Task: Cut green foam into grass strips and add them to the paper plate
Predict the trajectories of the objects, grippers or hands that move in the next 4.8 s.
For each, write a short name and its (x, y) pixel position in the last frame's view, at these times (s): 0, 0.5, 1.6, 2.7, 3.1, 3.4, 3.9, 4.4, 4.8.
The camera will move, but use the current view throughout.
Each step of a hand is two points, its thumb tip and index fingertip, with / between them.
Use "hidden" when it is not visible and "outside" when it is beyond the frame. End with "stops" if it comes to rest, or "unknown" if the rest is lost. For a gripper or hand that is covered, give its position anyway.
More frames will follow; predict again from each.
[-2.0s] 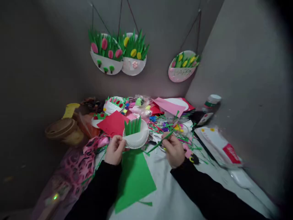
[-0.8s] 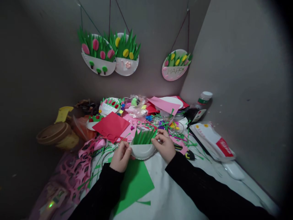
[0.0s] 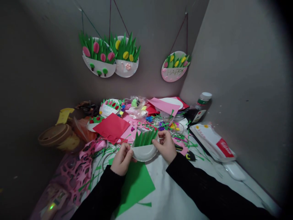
white paper plate with green grass: (145, 148) (144, 146) (143, 144) (138, 140) (143, 145) (144, 146) (146, 148) (144, 144) (126, 132)
left hand: (133, 149)/(131, 152) (134, 149)/(132, 144) (143, 155)/(137, 149) (126, 146)/(126, 148) (129, 149)/(131, 150) (129, 149)/(131, 148) (133, 154)/(137, 155) (130, 152)/(133, 152) (119, 139)/(118, 141)
right hand: (153, 140)/(157, 136) (152, 141)/(152, 137) (146, 152)/(152, 136) (152, 145)/(150, 142) (148, 150)/(147, 148) (144, 158)/(141, 150) (143, 159)/(143, 161) (144, 158)/(142, 153) (145, 154)/(143, 145)

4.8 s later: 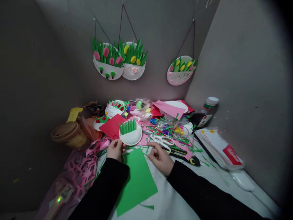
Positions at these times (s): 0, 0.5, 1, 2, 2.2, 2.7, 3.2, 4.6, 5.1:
green foam sheet: (137, 180) (137, 180) (135, 180) (134, 140) (134, 139) (125, 134) (132, 159) (135, 149) (135, 149)
left hand: (123, 139)/(122, 141) (130, 148)/(130, 149) (131, 149)/(132, 151) (127, 144)/(124, 145) (125, 142)/(123, 143) (117, 140)/(114, 140) (122, 156)/(119, 148) (137, 167)/(136, 170) (137, 166)/(136, 169)
right hand: (149, 155)/(147, 147) (146, 153)/(149, 153) (144, 168)/(140, 163) (151, 155)/(151, 150) (143, 175)/(141, 165) (161, 146)/(160, 143) (145, 166)/(147, 167) (147, 162)/(150, 165) (147, 163)/(149, 164)

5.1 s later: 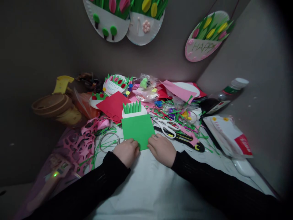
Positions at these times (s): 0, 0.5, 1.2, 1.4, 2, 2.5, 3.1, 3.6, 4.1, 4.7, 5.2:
left hand: (137, 147)/(136, 150) (135, 148)/(132, 149) (135, 153)/(141, 150) (134, 154)/(136, 153) (126, 152)/(127, 155) (137, 152)/(136, 154) (139, 150)/(136, 153) (133, 148)/(133, 152) (132, 148)/(140, 148) (123, 152)/(122, 156) (130, 152)/(131, 154)
right hand: (148, 145)/(150, 146) (149, 145)/(152, 144) (150, 149)/(142, 148) (150, 150)/(145, 149) (164, 142)/(156, 139) (150, 147)/(151, 149) (150, 148)/(149, 150) (151, 144)/(149, 147) (149, 146)/(143, 147) (159, 146)/(155, 147) (156, 147)/(151, 147)

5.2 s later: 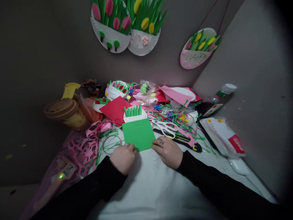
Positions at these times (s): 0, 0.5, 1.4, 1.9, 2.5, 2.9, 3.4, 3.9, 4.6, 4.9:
green foam sheet: (139, 134) (141, 134) (140, 133) (140, 134) (141, 134) (135, 132) stops
black and yellow utility knife: (180, 141) (180, 141) (180, 141) (180, 141) (181, 140) (179, 139) (177, 135) (176, 140) (177, 142) (175, 143)
left hand: (132, 153)/(133, 155) (136, 150)/(136, 153) (135, 149)/(139, 147) (127, 153)/(127, 157) (131, 149)/(133, 150) (129, 148)/(132, 149) (129, 150)/(138, 146) (133, 149)/(142, 146) stops
right hand: (157, 148)/(152, 148) (151, 148)/(151, 150) (148, 146)/(150, 146) (149, 150)/(140, 151) (174, 140)/(167, 140) (169, 138)/(165, 139) (176, 137)/(172, 132) (172, 141)/(162, 137) (173, 145)/(161, 141) (172, 145)/(160, 141)

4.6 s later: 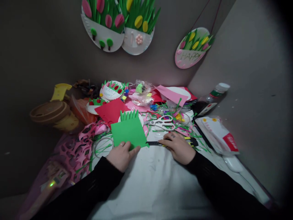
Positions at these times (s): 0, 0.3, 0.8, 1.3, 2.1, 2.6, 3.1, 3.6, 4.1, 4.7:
black and yellow utility knife: (173, 143) (172, 143) (170, 145) (167, 146) (165, 145) (166, 147) (166, 150) (163, 153) (159, 154) (146, 169)
left hand: (129, 153)/(140, 147) (129, 153)/(140, 147) (130, 153)/(140, 147) (127, 151)/(133, 146) (132, 155)/(138, 154) (132, 155)/(138, 154) (129, 153)/(132, 152) (130, 153)/(135, 150) (136, 151)/(138, 152) (133, 148)/(138, 150)
right hand: (169, 145)/(157, 142) (168, 146)/(156, 142) (166, 148)/(154, 144) (164, 149)/(152, 144) (163, 148)/(151, 143) (163, 150)/(151, 146) (161, 153)/(149, 148) (159, 156)/(147, 151) (156, 159)/(144, 153) (144, 176)/(133, 174)

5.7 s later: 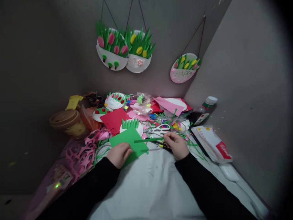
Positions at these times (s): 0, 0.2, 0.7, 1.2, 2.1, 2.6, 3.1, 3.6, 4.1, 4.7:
white-handled scissors: (160, 130) (160, 130) (160, 130) (160, 131) (150, 153) stops
long straight green foam strip: (149, 140) (148, 132) (142, 138) (129, 134) (114, 131) (116, 131) (117, 131) (118, 129) stops
left hand: (132, 149)/(130, 154) (133, 153)/(132, 155) (150, 144)/(146, 149) (136, 136)/(133, 141) (124, 130)/(124, 132) (128, 131)/(125, 135) stops
right hand: (163, 136)/(164, 139) (160, 140)/(161, 139) (155, 149)/(157, 151) (164, 133)/(162, 129) (151, 166)/(150, 162) (156, 166)/(154, 163) stops

